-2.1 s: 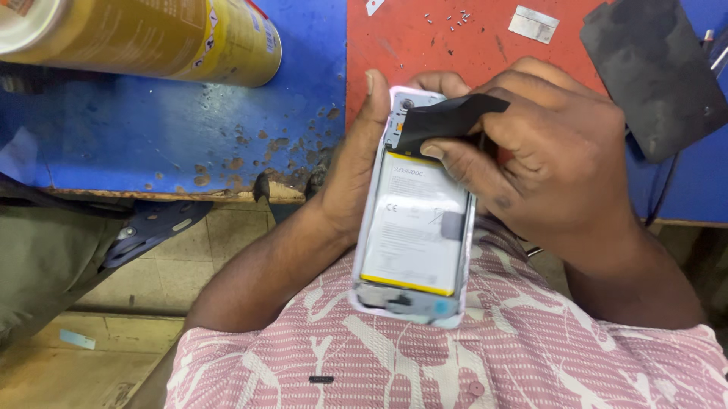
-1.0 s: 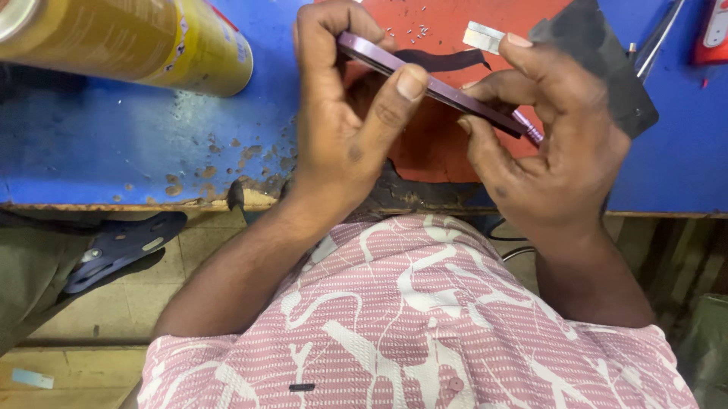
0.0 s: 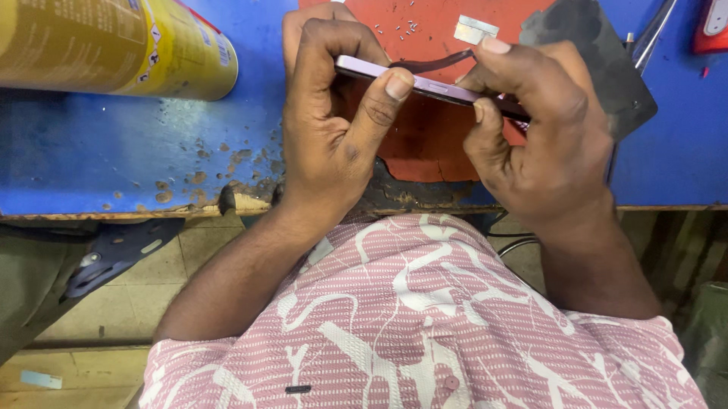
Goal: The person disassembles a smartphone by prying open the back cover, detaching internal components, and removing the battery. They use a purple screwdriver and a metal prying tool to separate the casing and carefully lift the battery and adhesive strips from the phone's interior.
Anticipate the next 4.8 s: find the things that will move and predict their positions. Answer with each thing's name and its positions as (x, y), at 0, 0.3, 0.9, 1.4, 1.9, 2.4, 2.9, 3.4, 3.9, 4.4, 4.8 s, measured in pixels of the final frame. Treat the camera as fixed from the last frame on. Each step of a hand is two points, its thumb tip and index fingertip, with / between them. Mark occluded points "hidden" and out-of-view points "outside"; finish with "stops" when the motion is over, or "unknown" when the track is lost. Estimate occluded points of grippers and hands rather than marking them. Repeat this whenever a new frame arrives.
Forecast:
smartphone body with battery: (430, 94) (433, 96) (437, 98) (437, 100) (437, 100) (438, 109) (421, 114) (423, 113) (452, 108) (446, 80) (447, 75)
lilac phone frame with black film: (430, 86) (433, 88) (437, 90) (437, 90) (437, 89) (438, 100) (421, 105) (423, 107) (452, 99) (447, 64) (448, 57)
left hand: (405, 75)/(371, 74) (409, 75)/(373, 77) (412, 86)/(388, 85) (414, 89)/(389, 89) (416, 89)/(389, 85) (421, 117)/(384, 75) (456, 139)/(332, 24) (447, 137)/(341, 26) (489, 130)/(375, 10) (494, 96)/outside (504, 91)/(420, 5)
right hand: (481, 95)/(506, 57) (480, 94)/(499, 81) (466, 96)/(497, 91) (465, 98)/(505, 96) (476, 90)/(511, 91) (472, 105)/(514, 94) (457, 128)/(497, 122) (457, 133)/(503, 116) (491, 109)/(535, 103) (469, 93)/(520, 80) (456, 99)/(548, 81)

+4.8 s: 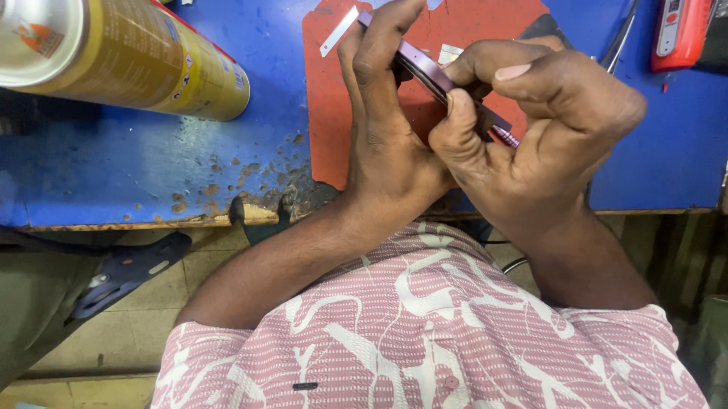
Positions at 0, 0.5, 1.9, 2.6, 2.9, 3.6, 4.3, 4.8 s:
smartphone body with battery: (430, 85) (431, 84) (418, 83) (406, 123) (415, 129) (408, 149) (408, 59) (418, 83)
lilac phone frame with black film: (430, 70) (430, 65) (428, 77) (403, 116) (412, 121) (410, 143) (425, 34) (425, 76)
left hand: (481, 100)/(404, 28) (479, 94)/(424, 33) (455, 116)/(391, 29) (426, 190)/(335, 33) (421, 195)/(341, 23) (366, 180)/(366, 14) (412, 140)/(330, 32) (415, 67)/(364, 20)
right hand: (438, 104)/(512, 87) (449, 82)/(479, 64) (470, 94)/(508, 54) (429, 192)/(444, 77) (431, 197)/(447, 76) (482, 155)/(482, 109) (452, 95)/(481, 72) (481, 115)/(485, 73)

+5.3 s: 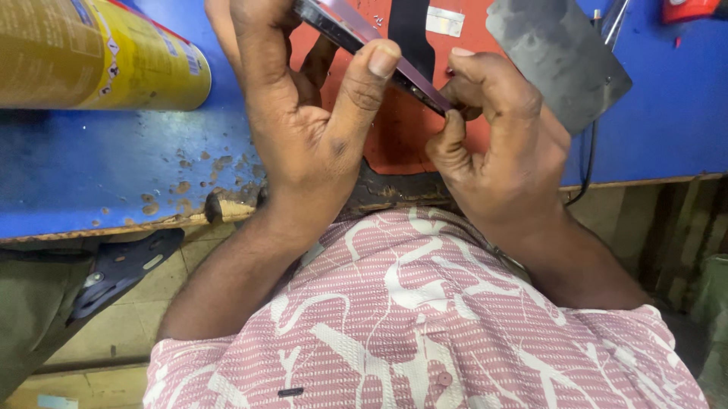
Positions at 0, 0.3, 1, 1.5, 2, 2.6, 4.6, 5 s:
smartphone body with battery: (381, 66) (370, 63) (360, 82) (355, 94) (347, 112) (359, 144) (344, 142) (397, 89)
lilac phone frame with black film: (387, 53) (385, 46) (370, 63) (364, 72) (348, 93) (376, 135) hidden hidden
left hand: (381, 67)/(320, 23) (372, 70)/(314, 21) (365, 92)/(292, 36) (368, 102)/(282, 41) (355, 139)/(263, 74) (393, 186)/(330, 129) (350, 201)/(258, 116) (400, 177)/(292, 130)
right hand: (444, 101)/(470, 66) (438, 105)/(487, 74) (445, 116)/(492, 94) (447, 127)/(490, 105) (436, 147)/(463, 122) (414, 182)/(420, 60) outside (439, 146)/(418, 111)

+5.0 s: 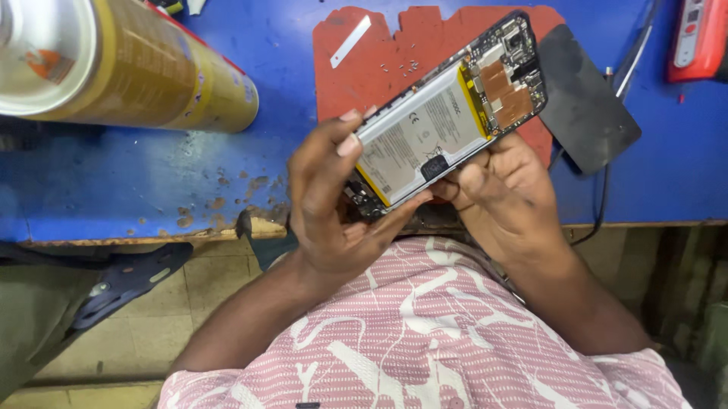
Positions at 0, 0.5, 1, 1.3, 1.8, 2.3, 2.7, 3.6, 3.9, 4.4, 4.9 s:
smartphone body with battery: (438, 119) (437, 149) (428, 146) (398, 138) (383, 126) (379, 120) (378, 113) (422, 145) (427, 150) (403, 129) (399, 131)
purple screwdriver: (503, 125) (503, 125) (503, 125) (503, 125) (515, 132) (547, 113) (544, 108) hidden hidden (544, 114) (544, 114)
left hand: (432, 196)/(356, 146) (350, 149)/(419, 123) (356, 129)/(450, 136) (323, 125)/(419, 116) (309, 112)/(410, 109) (304, 106)/(403, 93) (302, 98)/(403, 83) (368, 163)/(433, 129) (361, 143)/(447, 138) (336, 117)/(428, 110) (343, 133)/(410, 103)
right hand: (470, 170)/(450, 140) (454, 168)/(474, 86) (441, 159)/(484, 59) (515, 127)/(526, 122) (523, 143)/(512, 125) (554, 139)/(549, 129) (551, 141)/(544, 131) (465, 119)/(469, 119) (476, 120)/(479, 124) (443, 152)/(479, 124) (440, 137)/(472, 114)

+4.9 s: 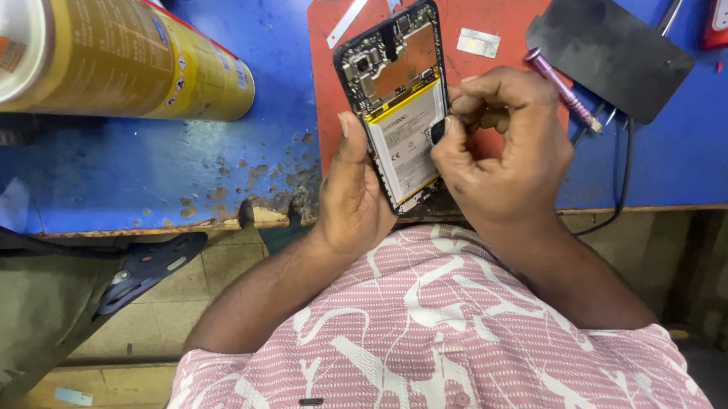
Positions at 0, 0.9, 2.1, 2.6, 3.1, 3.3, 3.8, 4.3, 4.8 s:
smartphone body with battery: (400, 114) (385, 113) (374, 112) (372, 114) (381, 131) (382, 131) (354, 114) (359, 119) (364, 118)
left hand: (338, 118)/(412, 81) (320, 119)/(407, 94) (294, 120)/(399, 88) (300, 133)/(398, 85) (311, 147)/(418, 121) (310, 144)/(416, 118) (278, 150)/(359, 64) (280, 138)/(378, 79) (279, 121)/(391, 90)
right hand: (446, 119)/(481, 91) (418, 135)/(458, 107) (436, 128)/(452, 130) (420, 137)/(443, 111) (442, 116)/(459, 124) (440, 111)/(451, 119) (417, 140)/(434, 127) (429, 137)/(449, 131) (435, 138)/(448, 108)

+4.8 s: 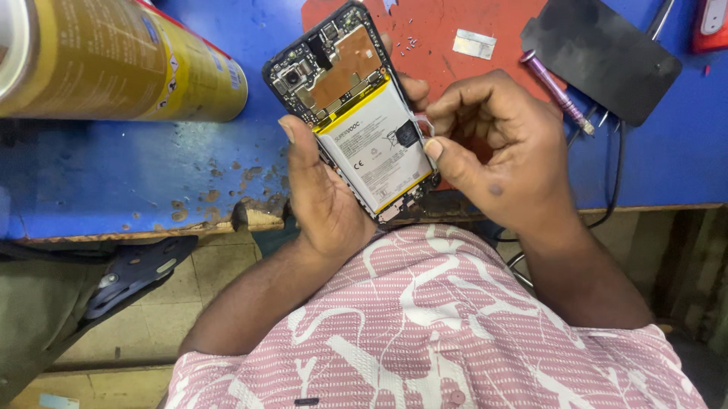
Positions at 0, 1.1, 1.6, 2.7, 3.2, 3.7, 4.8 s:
smartphone body with battery: (358, 119) (361, 118) (360, 121) (363, 127) (372, 126) (370, 130) (380, 134)
left hand: (273, 123)/(384, 91) (290, 130)/(392, 84) (296, 133)/(393, 93) (281, 126)/(391, 95) (298, 134)/(397, 97) (300, 154)/(397, 102) (314, 133)/(397, 107)
right hand: (429, 138)/(441, 108) (408, 148)/(425, 128) (405, 128)/(425, 119) (436, 127)/(441, 128) (425, 140)/(439, 126) (422, 142)/(440, 135) (417, 156)/(449, 142)

